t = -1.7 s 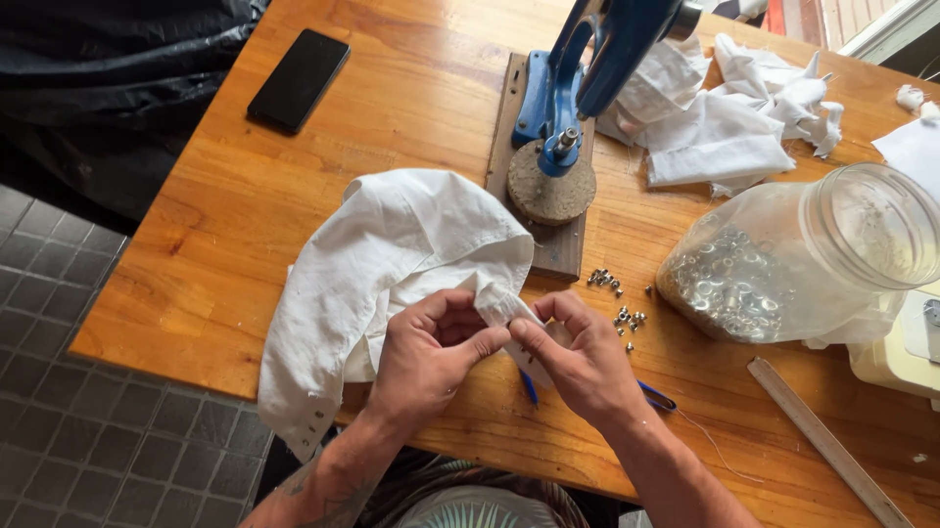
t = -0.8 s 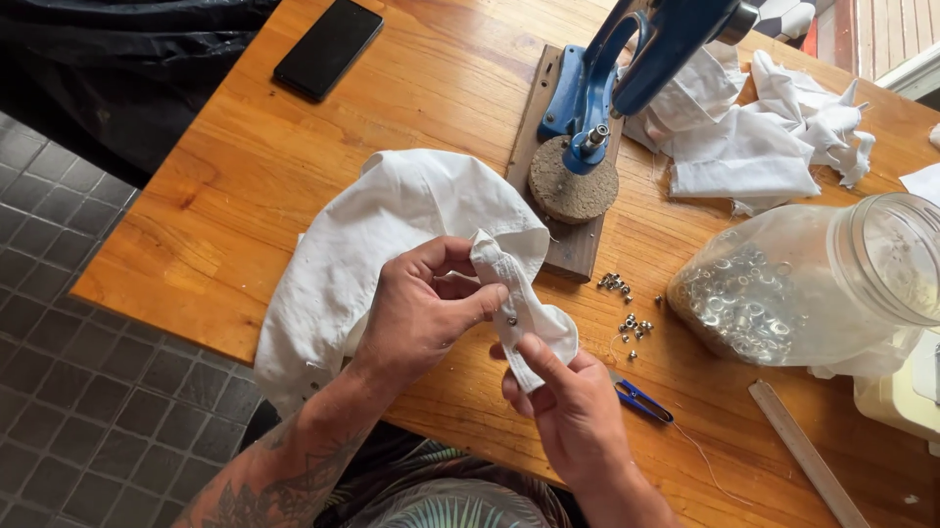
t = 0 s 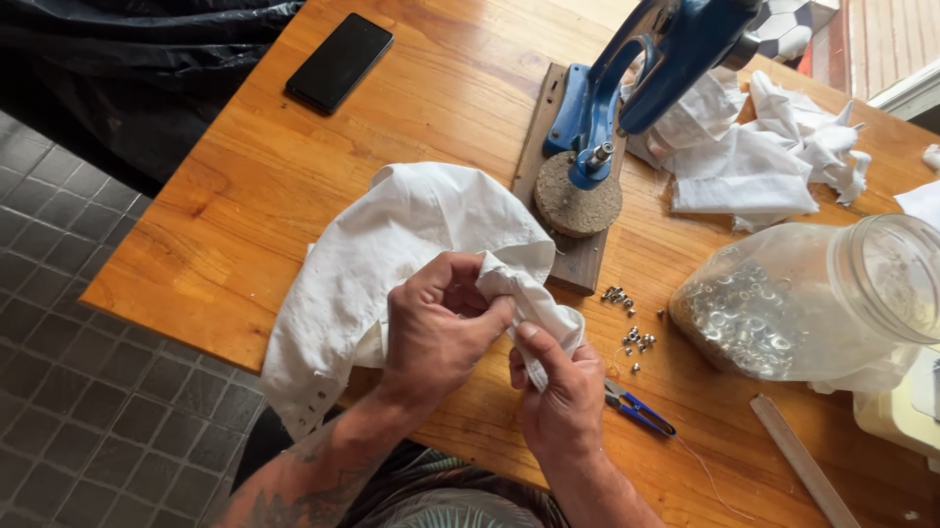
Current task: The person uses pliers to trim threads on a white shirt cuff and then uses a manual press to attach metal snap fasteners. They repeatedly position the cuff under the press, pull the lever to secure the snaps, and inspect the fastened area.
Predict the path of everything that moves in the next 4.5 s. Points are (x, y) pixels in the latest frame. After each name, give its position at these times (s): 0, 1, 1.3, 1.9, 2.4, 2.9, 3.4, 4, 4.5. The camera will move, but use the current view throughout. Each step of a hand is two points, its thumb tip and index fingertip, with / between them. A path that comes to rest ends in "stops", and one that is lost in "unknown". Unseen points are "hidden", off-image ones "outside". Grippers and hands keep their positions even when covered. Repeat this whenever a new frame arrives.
white garment with eyelet cuffs: (394, 249) (422, 240) (422, 234) (486, 246) (494, 226) (487, 231) (498, 230) (485, 239) (478, 266)
left hand: (509, 298)/(501, 278) (504, 296)/(528, 274) (518, 309)/(524, 302) (594, 175)/(593, 164) (605, 145)/(618, 128) (609, 157)/(612, 136) (635, 151)/(632, 142) (635, 155)/(628, 142) (622, 180)/(616, 163)
right hand: (526, 329)/(529, 329) (550, 321)/(556, 308) (560, 319)/(562, 315) (628, 196)/(616, 198) (632, 165)/(624, 168) (622, 163)/(619, 169) outside outside unknown

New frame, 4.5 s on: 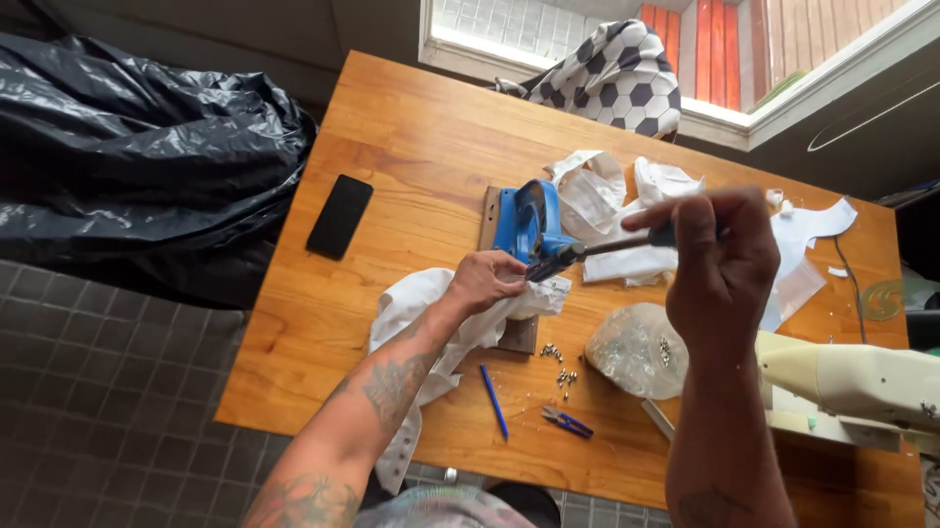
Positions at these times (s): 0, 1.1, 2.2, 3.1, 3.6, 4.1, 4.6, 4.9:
white garment with eyelet cuffs: (455, 340) (424, 294) (426, 292) (422, 290) (443, 330) (448, 317) (449, 320) (448, 326)
blue-handled press lever: (639, 241) (591, 284) (596, 280) (590, 155) stops
left hand: (528, 285)/(526, 272) (518, 276)/(521, 260) (516, 276)/(519, 262) (511, 276)/(512, 243) (507, 285)/(503, 278) (514, 265)/(509, 261) (519, 272)/(522, 258) (521, 273)/(523, 262)
right hand: (693, 196)/(681, 216) (591, 303)/(606, 320) (607, 290)/(607, 287) (522, 286)/(527, 274) (518, 285)/(520, 276) (516, 265)/(521, 267) (520, 269)/(524, 268) (563, 233)/(558, 227)

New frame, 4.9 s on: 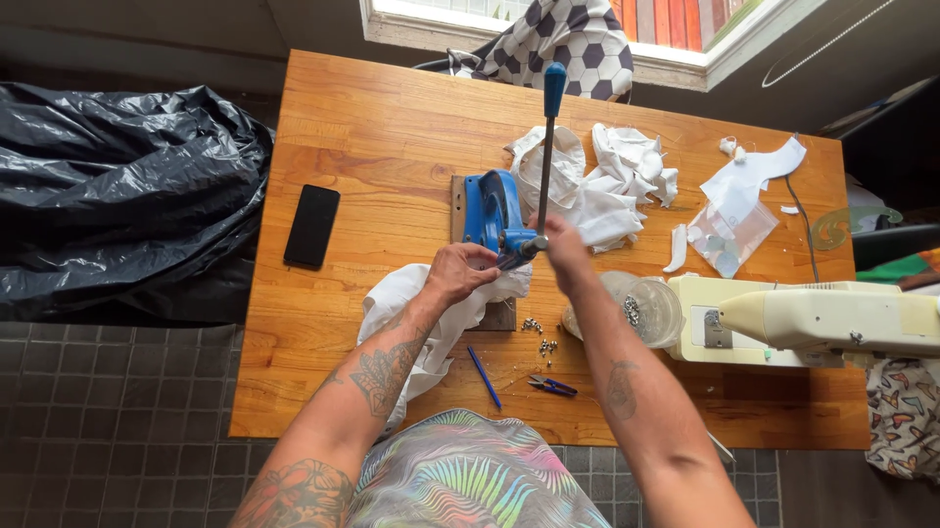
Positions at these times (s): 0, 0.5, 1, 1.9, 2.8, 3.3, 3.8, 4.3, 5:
white garment with eyelet cuffs: (438, 334) (432, 336) (433, 336) (436, 332) (438, 328) (434, 326) (442, 326) (440, 323) (409, 302)
blue-handled press lever: (549, 147) (569, 181) (565, 278) (557, 316) (568, 153) (548, 146) stops
left hand: (499, 271)/(499, 259) (496, 271)/(495, 261) (495, 275)/(498, 263) (491, 282)/(494, 245) (489, 271)/(492, 255) (481, 271)/(484, 257) (499, 264)/(494, 258) (492, 263)/(490, 260) (470, 343)/(471, 337)
right hand: (532, 228)/(527, 223) (597, 92)/(594, 95) (575, 297)/(566, 281) (553, 360)/(580, 369) (582, 211)/(586, 175) (508, 267)/(513, 264) (507, 263)/(515, 266) (502, 264)/(510, 267) (481, 348)/(483, 340)

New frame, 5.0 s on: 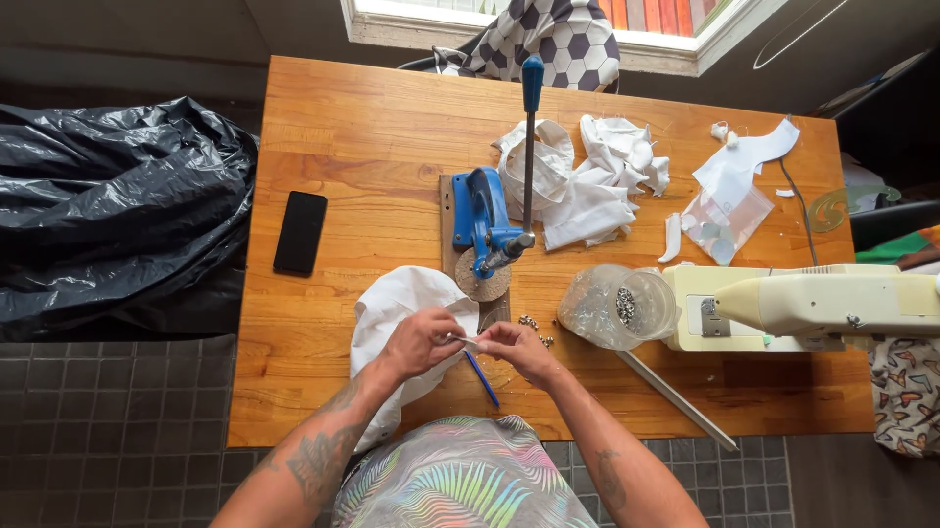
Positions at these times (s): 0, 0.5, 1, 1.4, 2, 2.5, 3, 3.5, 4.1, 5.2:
white garment with eyelet cuffs: (399, 305) (388, 328) (385, 331) (382, 327) stops
left hand: (463, 343)/(464, 337) (415, 380)/(413, 376) (421, 383)/(425, 381) (439, 380)/(445, 382) (451, 381)/(459, 382) (450, 375)/(456, 373) (455, 374)/(460, 372) (460, 358)/(461, 357) (464, 360)/(465, 348) (474, 352)/(464, 349)
right hand: (474, 348)/(476, 340) (513, 324)/(518, 307) (519, 329)/(525, 318) (515, 325)/(519, 312) (518, 314)/(517, 315) (471, 373)/(470, 366) (469, 377)/(474, 368) (465, 360)/(463, 358) (475, 348)/(471, 350) (477, 341)/(474, 333)

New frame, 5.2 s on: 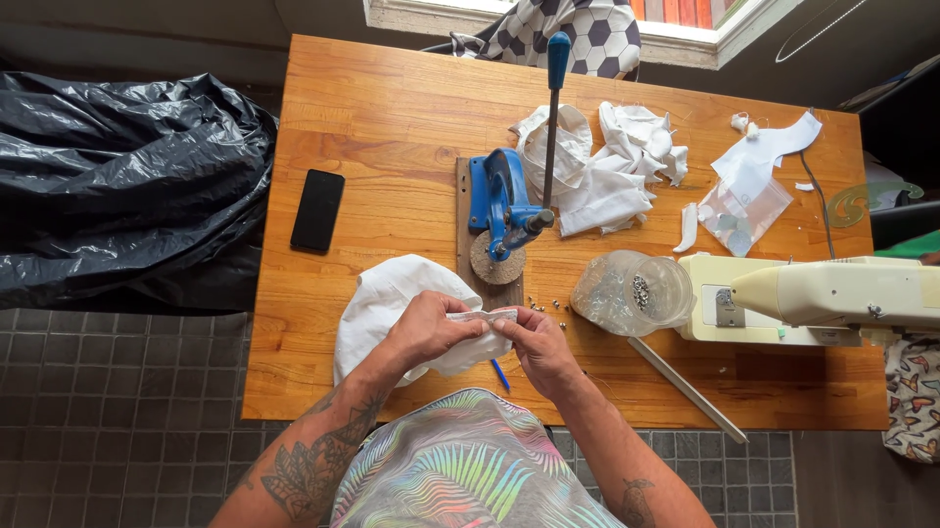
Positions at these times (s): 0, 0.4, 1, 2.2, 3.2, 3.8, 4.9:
white garment with eyelet cuffs: (394, 302) (394, 298) (395, 303) (422, 304) (409, 296) (403, 299) (431, 316)
blue-handled press lever: (552, 123) (552, 123) (552, 123) (552, 123) (552, 123) (568, 141) (560, 276)
left hand: (488, 331)/(478, 329) (487, 322)/(481, 317) (490, 328)/(483, 319) (504, 252)/(497, 252) (503, 252)/(503, 245) (504, 253)/(503, 247) (493, 264)/(492, 227)
right hand: (490, 322)/(487, 313) (490, 317)/(489, 312) (494, 319)/(493, 315) (499, 249)/(506, 257) (506, 245)/(513, 243) (603, 52)/outside (608, 343)/(574, 356)

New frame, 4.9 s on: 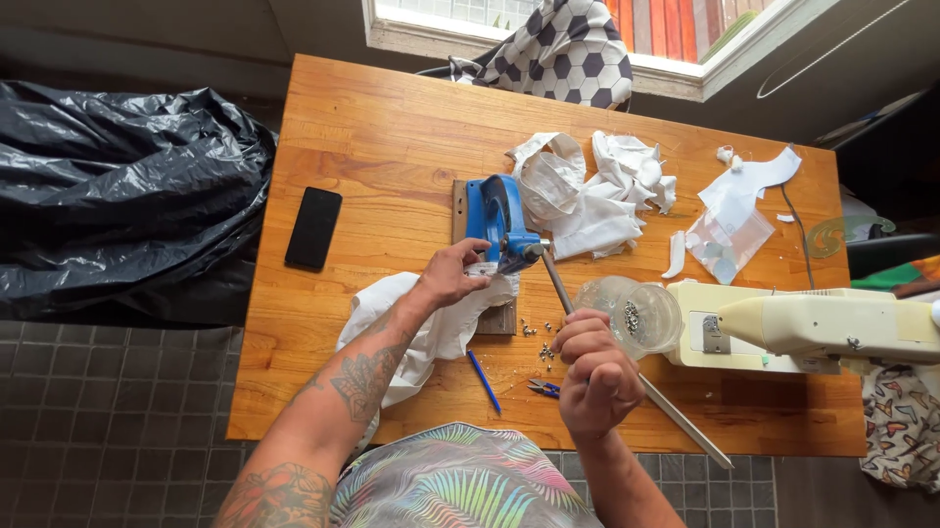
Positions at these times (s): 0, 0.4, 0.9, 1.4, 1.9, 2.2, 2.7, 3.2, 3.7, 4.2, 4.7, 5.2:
white garment with eyelet cuffs: (427, 334) (428, 335) (431, 333) (415, 343) (404, 351) (397, 357) (378, 362) (362, 356) (385, 321) (378, 318) (385, 317) (376, 318)
blue-handled press lever: (566, 302) (562, 312) (563, 312) (588, 182) (552, 152) stops
left hand: (490, 284)/(490, 247) (488, 284)/(491, 249) (477, 267)/(489, 255) (465, 296)/(477, 269) (433, 306)/(433, 326) (419, 310)/(416, 325) (386, 310)/(382, 327) (342, 270)/(326, 293) (404, 364)/(382, 339) (361, 363)/(364, 342) (377, 333)/(385, 311) (386, 378)/(382, 406)
right hand: (612, 370)/(577, 380) (595, 393)/(567, 392) (596, 395)/(569, 392) (583, 197)/(606, 142) (481, 337)/(465, 342) (439, 363)/(445, 351) (416, 387)/(422, 383) (402, 426)/(411, 431) (432, 379)/(434, 389) (434, 379)/(435, 387) (432, 390)/(432, 403) (429, 389)/(430, 402)

